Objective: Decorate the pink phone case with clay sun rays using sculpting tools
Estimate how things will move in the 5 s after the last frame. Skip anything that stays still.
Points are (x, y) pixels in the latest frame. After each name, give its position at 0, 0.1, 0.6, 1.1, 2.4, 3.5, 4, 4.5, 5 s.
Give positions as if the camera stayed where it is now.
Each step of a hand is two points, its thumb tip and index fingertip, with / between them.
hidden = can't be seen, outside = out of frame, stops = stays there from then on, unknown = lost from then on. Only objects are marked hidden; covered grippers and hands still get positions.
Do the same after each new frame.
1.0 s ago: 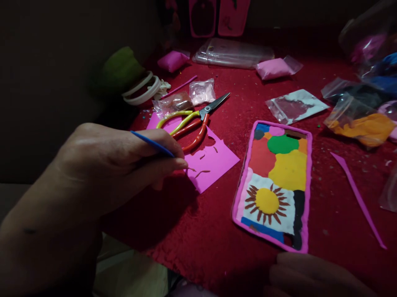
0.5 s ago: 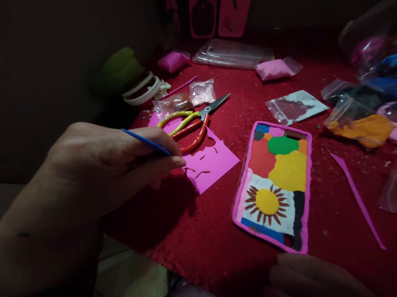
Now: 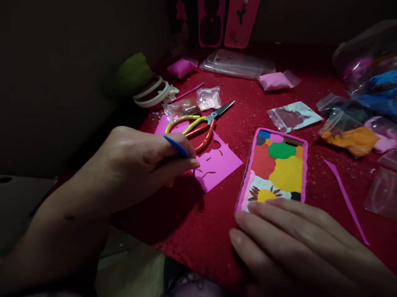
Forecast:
blue sculpting tool: (178, 147) (179, 147) (185, 151) (186, 154) (178, 153) (176, 155) (172, 154) (174, 147) (183, 153)
left hand: (196, 164)/(192, 163) (197, 163)/(189, 162) (195, 162)/(187, 160) (198, 165)/(188, 164) (188, 163)/(180, 168) (192, 165)/(184, 168) (191, 166)/(188, 164) (194, 160)/(197, 156) (206, 164)/(203, 168)
right hand: (256, 256)/(228, 241) (235, 236)/(216, 219) (203, 222)/(199, 198) (208, 222)/(200, 202) (208, 218)/(202, 199) (211, 217)/(204, 200) (211, 216)/(205, 201) (213, 217)/(207, 204) (213, 219)/(209, 207)

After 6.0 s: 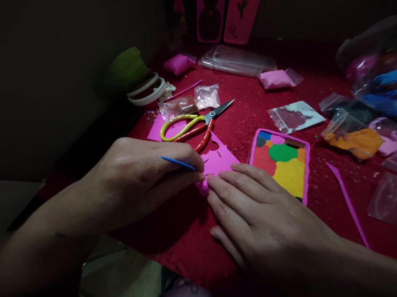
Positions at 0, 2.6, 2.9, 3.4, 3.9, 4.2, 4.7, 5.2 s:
blue sculpting tool: (181, 163) hidden (168, 139) (173, 145) (174, 146) (175, 147) (171, 144) (161, 133)
right hand: (211, 220)/(208, 204) (215, 224)/(212, 210) (214, 223)/(212, 208) (214, 224)/(214, 213) (213, 223)/(214, 213) (212, 224)/(213, 214) (214, 221)/(214, 215) (214, 231)/(214, 225)

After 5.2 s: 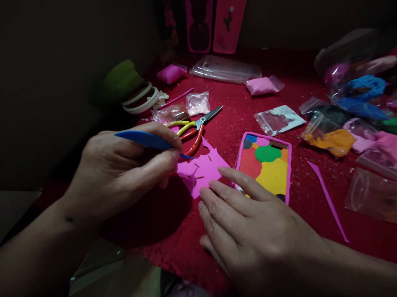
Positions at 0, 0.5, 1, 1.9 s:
blue sculpting tool: (151, 140) (162, 139) (191, 141) (191, 157)
left hand: (180, 152)/(183, 157) (190, 151)/(194, 147) (205, 154)/(207, 153) (207, 161)/(211, 165)
right hand: (203, 230)/(205, 225) (206, 227)/(208, 221) (202, 225)/(202, 211) (203, 221)/(203, 213)

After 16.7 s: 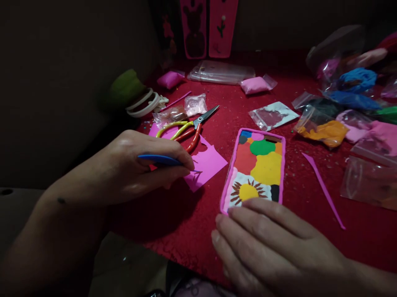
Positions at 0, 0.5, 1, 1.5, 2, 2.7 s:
blue sculpting tool: (164, 160) (162, 158) (160, 156) (157, 153) (181, 158) (212, 165)
small brown clay strip: (198, 176) (198, 176) (201, 170) (205, 163) (225, 169) (254, 178)
right hand: (249, 255)/(219, 246) (214, 201)/(209, 184) (207, 204)/(208, 183) (239, 257)/(239, 242) (239, 283)/(229, 275) (252, 276)/(231, 270)

